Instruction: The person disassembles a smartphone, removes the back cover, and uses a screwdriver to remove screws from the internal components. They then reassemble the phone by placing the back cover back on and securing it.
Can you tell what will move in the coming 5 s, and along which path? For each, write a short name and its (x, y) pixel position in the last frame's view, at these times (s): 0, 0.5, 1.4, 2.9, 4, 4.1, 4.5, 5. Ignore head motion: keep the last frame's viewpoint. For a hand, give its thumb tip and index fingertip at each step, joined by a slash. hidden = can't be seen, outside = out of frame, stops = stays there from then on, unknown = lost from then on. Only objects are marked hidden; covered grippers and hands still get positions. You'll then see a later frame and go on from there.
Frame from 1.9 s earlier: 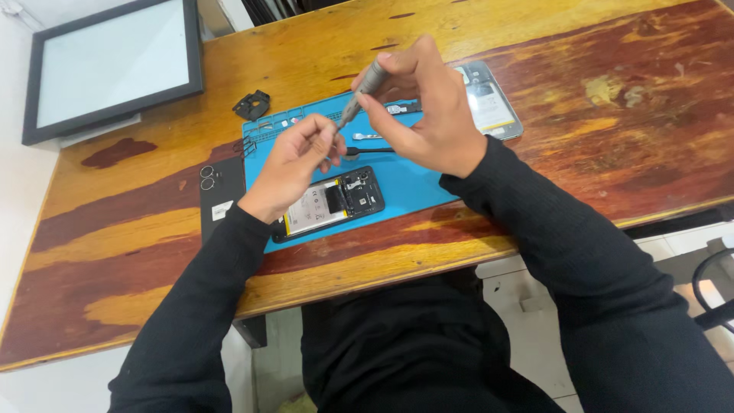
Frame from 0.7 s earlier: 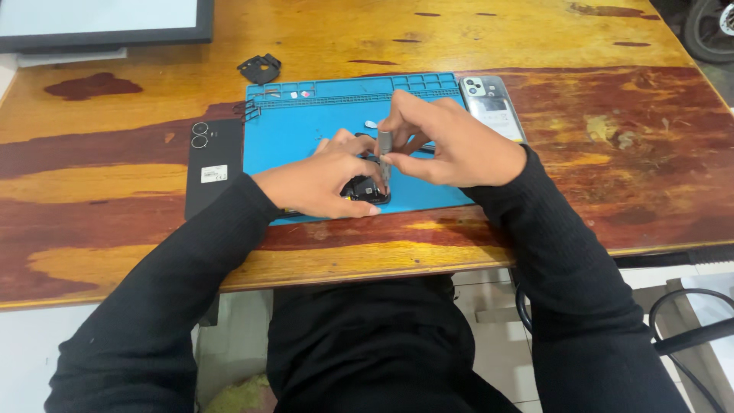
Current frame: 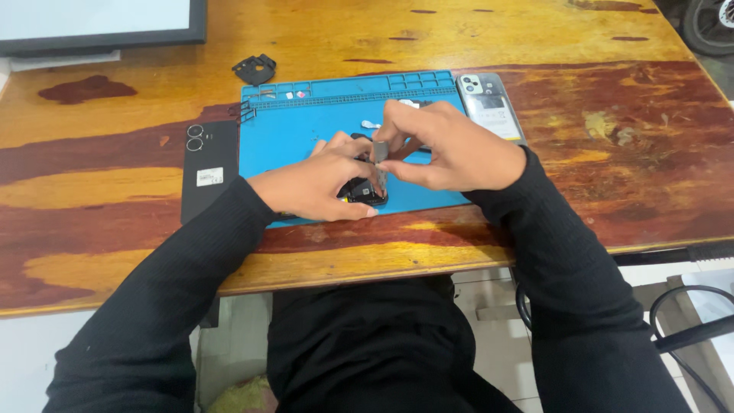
silver precision screwdriver: (380, 158) (387, 159) (393, 158) (386, 105) (386, 101) (387, 101) (373, 86) (288, 97)
left hand: (369, 220)/(379, 196) (366, 214)/(378, 185) (319, 137)/(319, 127) (320, 75)/(327, 94) (320, 74)/(332, 95) (325, 79)/(332, 96) (306, 92)/(311, 103) (274, 150)/(277, 150)
right hand: (386, 169)/(393, 144) (379, 184)/(391, 143) (376, 169)/(381, 170) (391, 122)/(384, 96) (392, 117)/(387, 91) (394, 116)/(391, 91) (372, 90)/(391, 52) (281, 100)/(304, 60)

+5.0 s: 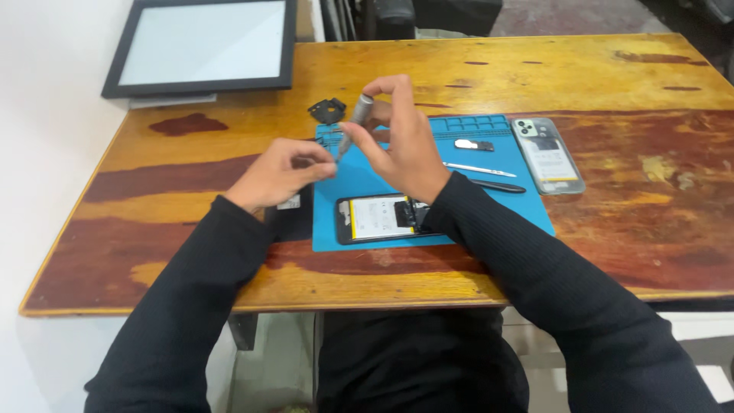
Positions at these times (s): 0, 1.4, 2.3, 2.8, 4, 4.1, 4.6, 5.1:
silver precision screwdriver: (354, 124) (339, 182) (337, 170) (339, 169) (459, 103) (456, 104) (446, 112) (422, 128)
left hand: (331, 171)/(332, 171) (330, 195)/(331, 190) (327, 183)/(333, 170) (320, 205)/(332, 179) (383, 173)/(378, 168) (383, 170)/(375, 167) (370, 155)/(364, 158) (370, 141)/(370, 156)
right hand: (348, 126)/(372, 93) (340, 177)/(346, 169) (336, 167)/(352, 162) (338, 168)/(349, 159) (459, 95)/(476, 71) (454, 98)/(471, 71) (442, 117)/(454, 75) (428, 133)/(444, 112)

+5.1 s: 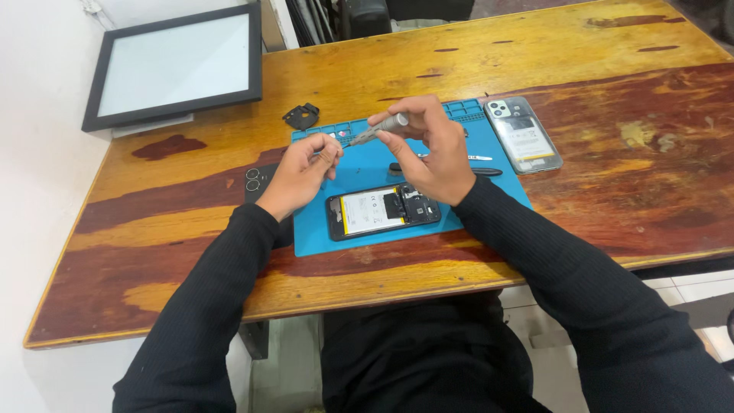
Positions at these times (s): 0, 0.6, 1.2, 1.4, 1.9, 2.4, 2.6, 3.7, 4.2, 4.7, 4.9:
silver precision screwdriver: (376, 130) (376, 133) (373, 134) (373, 137) (374, 135) (379, 133) (360, 154) (331, 205) (327, 207) (326, 189) (327, 188)
left hand: (336, 146)/(340, 160) (340, 146)/(343, 161) (333, 146)/(338, 159) (336, 146)/(338, 161) (337, 147)/(340, 163) (336, 166)/(341, 169) (323, 209)/(338, 200) (319, 237)/(322, 227) (313, 237)/(322, 225) (311, 175)/(317, 162) (319, 173)/(327, 157)
right hand: (384, 134)/(395, 111) (383, 139)/(393, 116) (381, 141)/(390, 116) (380, 143)/(391, 119) (381, 142)/(393, 119) (383, 134)/(396, 106) (363, 158)/(363, 123) (331, 208)/(314, 182) (327, 213)/(309, 192) (323, 192)/(313, 178) (323, 195)/(316, 178)

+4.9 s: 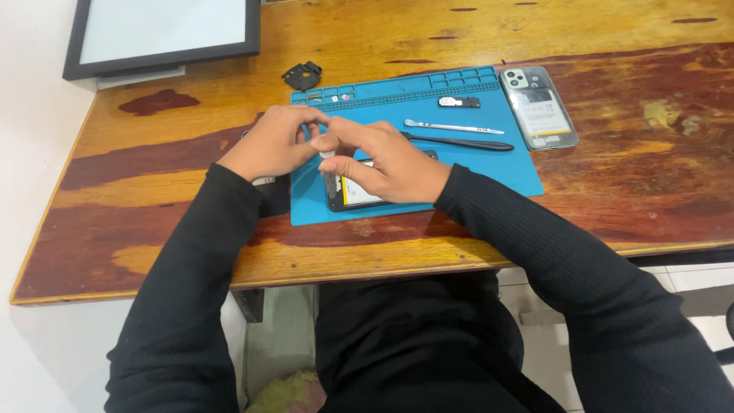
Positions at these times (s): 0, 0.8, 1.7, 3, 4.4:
silver precision screwdriver: (329, 159) (418, 75) (392, 95) (377, 95) (370, 107)
left hand: (322, 143)/(331, 126) (358, 139)/(351, 136) (345, 129)/(333, 134) (333, 101)/(334, 119) (332, 137)/(330, 146)
right hand: (326, 166)/(318, 148) (420, 42)/(427, 37) (396, 80)/(415, 67) (387, 92)/(410, 79) (373, 105)/(404, 85)

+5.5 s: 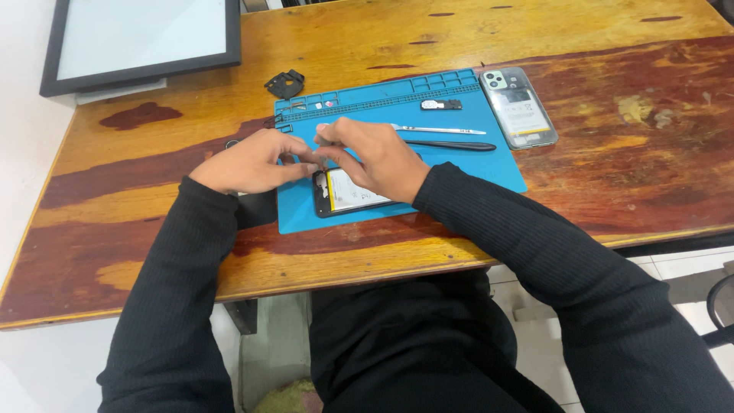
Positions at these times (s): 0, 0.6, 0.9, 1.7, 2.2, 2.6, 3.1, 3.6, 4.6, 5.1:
silver precision screwdriver: (322, 145) (310, 148) (313, 154) (314, 143) (306, 140) (306, 140) (307, 144) (315, 133) (311, 142) (310, 142)
left hand: (310, 173)/(315, 171) (308, 173)/(305, 172) (310, 174)/(309, 169) (303, 160)/(307, 152) (309, 176)/(311, 161) (300, 167)/(305, 151) (304, 164)/(302, 153) (307, 164)/(309, 151) (320, 148)/(329, 123) (325, 142)/(326, 131)
right hand: (325, 154)/(327, 137) (321, 150)/(303, 136) (324, 157)/(310, 144) (312, 139)/(316, 127) (311, 159)/(301, 123) (300, 159)/(296, 119) (295, 147)/(296, 127) (302, 152)/(315, 119) (309, 142)/(313, 123) (309, 155)/(307, 123)

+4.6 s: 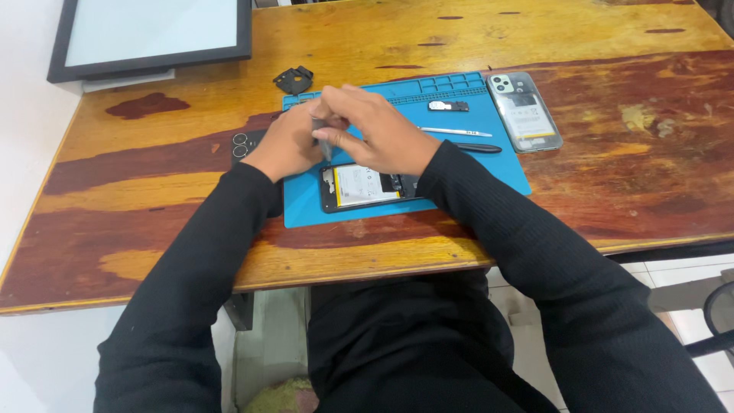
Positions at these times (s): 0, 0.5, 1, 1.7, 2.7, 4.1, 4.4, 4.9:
silver precision screwdriver: (322, 137) (322, 136) (362, 86) (377, 76) (374, 79) stops
left hand: (329, 144)/(339, 119) (334, 138)/(335, 127) (355, 142)/(351, 135) (361, 144)/(354, 138) (342, 111)/(336, 123) (321, 89)/(327, 117) stops
right hand: (321, 137)/(325, 117) (320, 149)/(320, 117) (353, 92)/(365, 53) (369, 77)/(385, 38) (367, 86)/(381, 45) (368, 85)/(398, 60) stops

